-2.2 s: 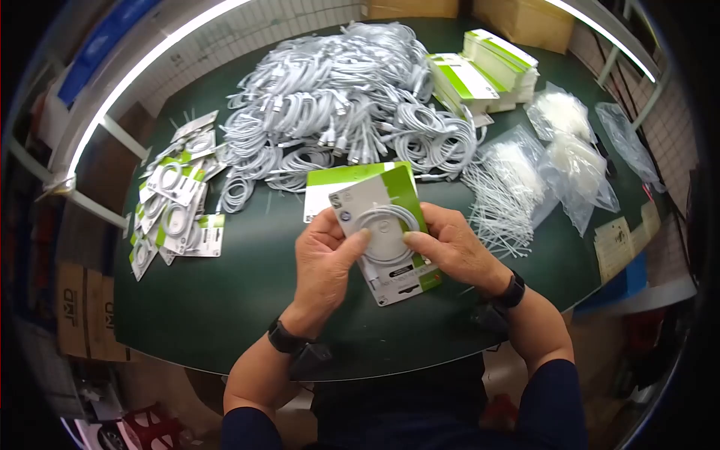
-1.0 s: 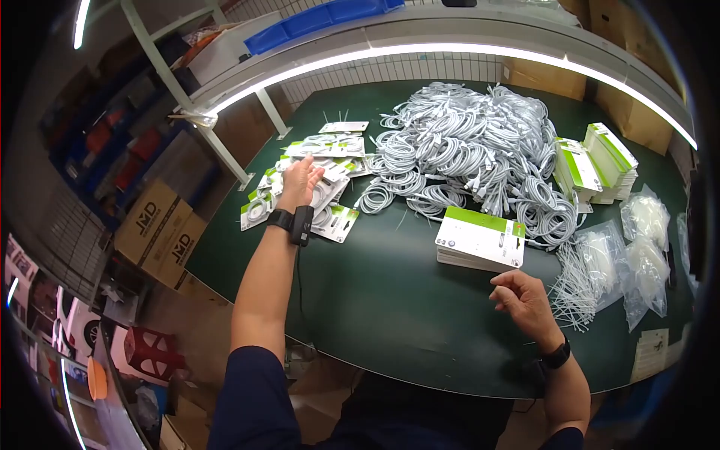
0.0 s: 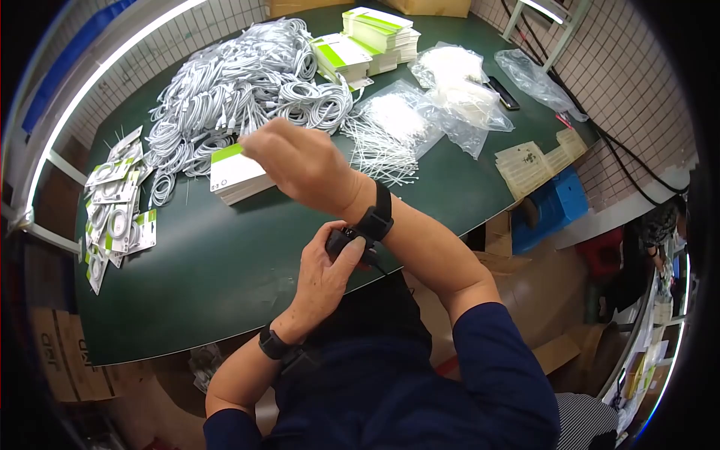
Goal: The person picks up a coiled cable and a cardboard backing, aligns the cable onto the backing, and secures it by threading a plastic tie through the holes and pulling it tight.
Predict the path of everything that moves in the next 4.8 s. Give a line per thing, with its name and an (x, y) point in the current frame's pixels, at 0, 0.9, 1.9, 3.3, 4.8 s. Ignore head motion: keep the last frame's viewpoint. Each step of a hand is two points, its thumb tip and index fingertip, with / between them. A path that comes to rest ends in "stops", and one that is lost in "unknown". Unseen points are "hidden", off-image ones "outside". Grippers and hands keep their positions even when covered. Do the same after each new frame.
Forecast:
left hand: (360, 240)/(357, 227) (365, 243)/(369, 240) (403, 226)/(399, 209) (193, 126)/(188, 120) (164, 153)/(162, 154)
right hand: (252, 153)/(248, 143) (269, 172)/(260, 162) (306, 170)/(307, 166) (196, 256)/(204, 243) (236, 182)/(228, 167)

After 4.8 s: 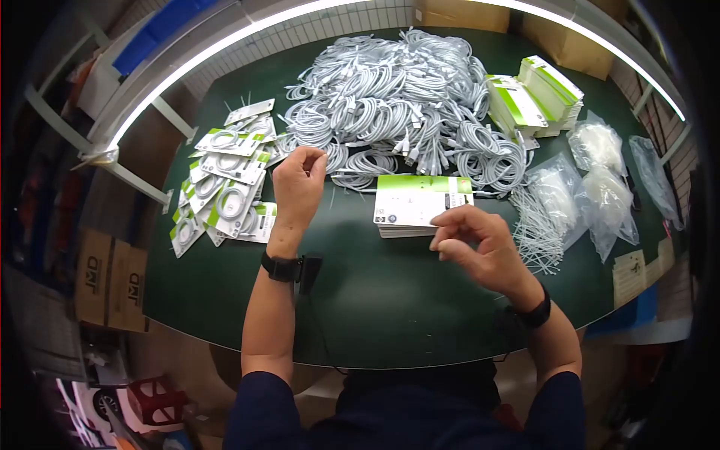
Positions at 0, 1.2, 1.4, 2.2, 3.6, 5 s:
coiled white cable: hidden (336, 196) (426, 214) (451, 231) (443, 221) (432, 249)
left hand: (325, 159)/(322, 158) (302, 179)/(319, 178) (407, 177)/(412, 175) (441, 195)/(443, 199) (386, 202)/(414, 203) (414, 214)/(432, 226)
right hand: (439, 250)/(431, 226) (453, 249)/(445, 245) (465, 238)/(446, 238) (466, 231)/(446, 233) (463, 217)/(450, 226) (450, 236)/(428, 258)

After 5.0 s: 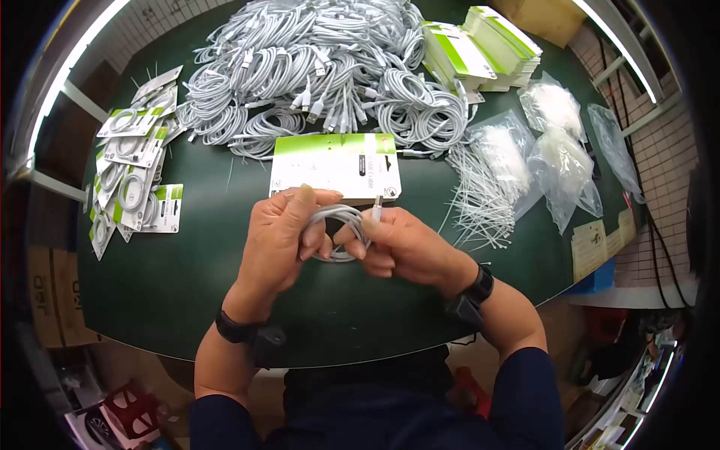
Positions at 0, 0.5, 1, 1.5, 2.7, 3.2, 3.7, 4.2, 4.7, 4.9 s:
coiled white cable: (336, 233) (348, 237) (349, 235) (346, 251) (375, 193) (381, 199) (376, 204) (379, 228) (387, 212) (399, 194)
left hand: (309, 187)/(338, 201) (336, 203)/(351, 205) (330, 209)/(346, 205) (342, 225)/(353, 225) (408, 263)/(416, 201) (393, 250)/(417, 221) (384, 258)/(400, 245) (369, 280)/(396, 270) (374, 258)/(393, 255) (383, 249)/(400, 232)
right hand: (362, 214)/(337, 242) (363, 214)/(350, 246) (369, 215)/(349, 235) (353, 254)/(352, 269) (400, 214)/(391, 238) (403, 210)/(395, 174) (401, 247)/(396, 209) (405, 271)/(401, 253) (407, 263)/(407, 246) (409, 246)/(412, 230)

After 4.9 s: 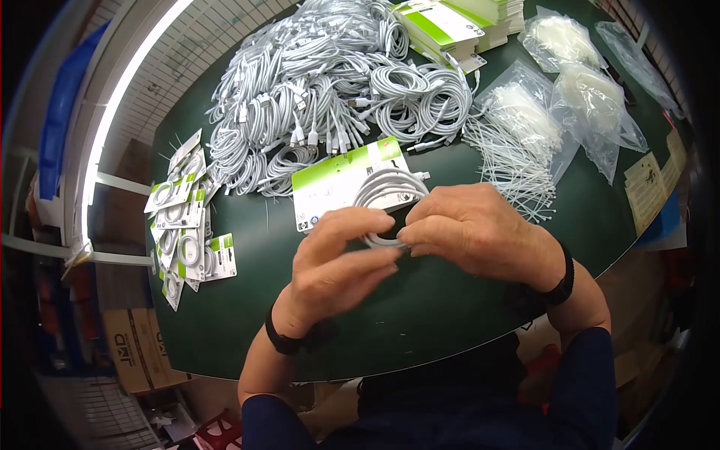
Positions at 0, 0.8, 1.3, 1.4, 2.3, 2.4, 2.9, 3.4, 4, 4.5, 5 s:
coiled white cable: (390, 205) (406, 162) (382, 201) (371, 218) (363, 248) (362, 257) (346, 262) (365, 229) stops
green and white cardboard backing: (347, 183) (355, 183) (386, 264) (387, 262) (357, 288) (365, 286) (362, 267) (359, 243) (360, 238) (360, 242) (361, 233)
left hand: (391, 261)/(395, 243) (343, 214)/(330, 169) (364, 273)/(368, 264) (371, 273)/(374, 264) (360, 293)/(389, 286) (353, 292)/(380, 279) (358, 301)/(369, 275) (360, 270)/(369, 242) (363, 241)/(361, 218) (360, 244)/(363, 220) (362, 239)/(354, 209)
right hand: (417, 253)/(409, 238) (428, 207)/(424, 190) (406, 244)/(402, 232) (395, 255)/(381, 248) (396, 279)/(372, 278) (397, 287)/(372, 288) (389, 302)/(358, 299) (392, 270)/(374, 264) (390, 273)/(372, 266) (399, 267)/(377, 269) (392, 270)/(373, 262)

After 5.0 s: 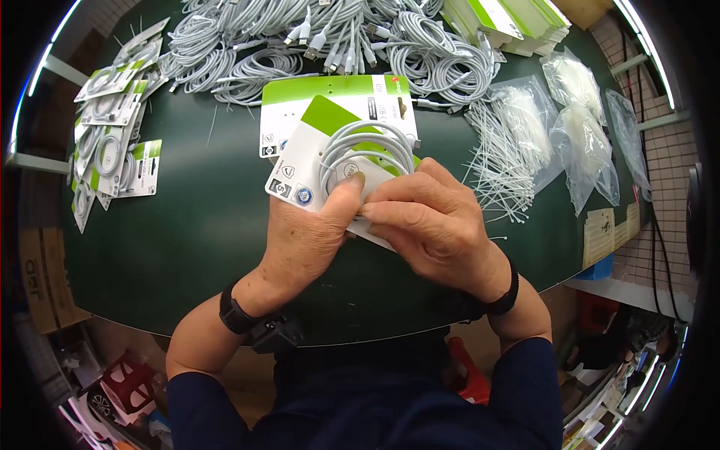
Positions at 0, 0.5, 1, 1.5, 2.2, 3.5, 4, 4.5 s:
coiled white cable: (367, 166) (350, 159) (293, 129) (298, 136) (416, 305) hidden hidden hidden
green and white cardboard backing: (349, 171) (353, 167) (320, 147) (321, 150) (397, 274) (414, 323) stops
white plastic zip tie: (496, 237) (496, 237) (474, 244) (462, 213) (478, 130) (460, 276) (449, 263) (439, 262)
left hand: (354, 179)/(350, 138) (348, 170)/(340, 133) (292, 138)/(285, 121) (288, 147)/(278, 119) (380, 287)/(386, 264) (384, 311)/(424, 308) (384, 316)/(424, 307) (387, 317)/(425, 305)
right hand: (376, 227)/(368, 211) (446, 175)/(456, 158) (493, 249)/(497, 237) (472, 242)/(479, 236) (477, 149)/(474, 127) (432, 282)/(433, 264) (424, 274)/(429, 255) (413, 271)/(419, 255)

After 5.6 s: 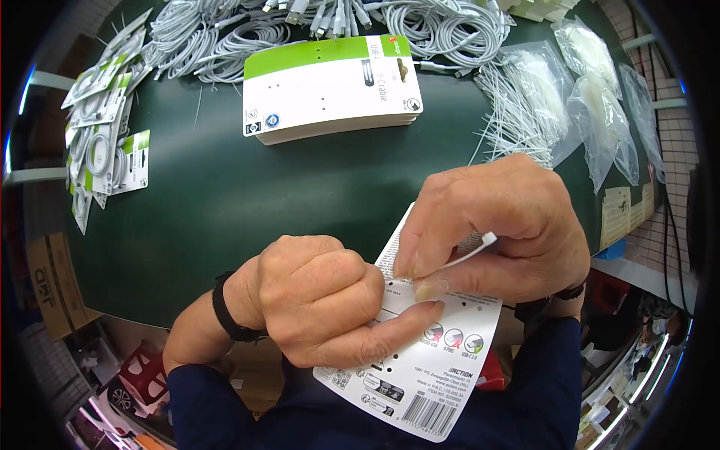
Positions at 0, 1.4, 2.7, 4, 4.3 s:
coiled white cable: hidden (473, 325) (375, 78) (378, 84) (392, 83)
green and white cardboard backing: (412, 324) (416, 310) (367, 72) (365, 85) (375, 85)
white plastic zip tie: (452, 262) (392, 210) hidden (387, 180) (389, 186)
left hand: (390, 304)/(429, 294) (395, 289)/(430, 276) (363, 87)/(346, 65) (369, 98)/(349, 68) (371, 103)/(356, 72)
right hand: (420, 284)/(428, 270) (410, 263)/(402, 243) (391, 164)/(388, 156) (388, 153)/(382, 149) (389, 152)/(386, 146)

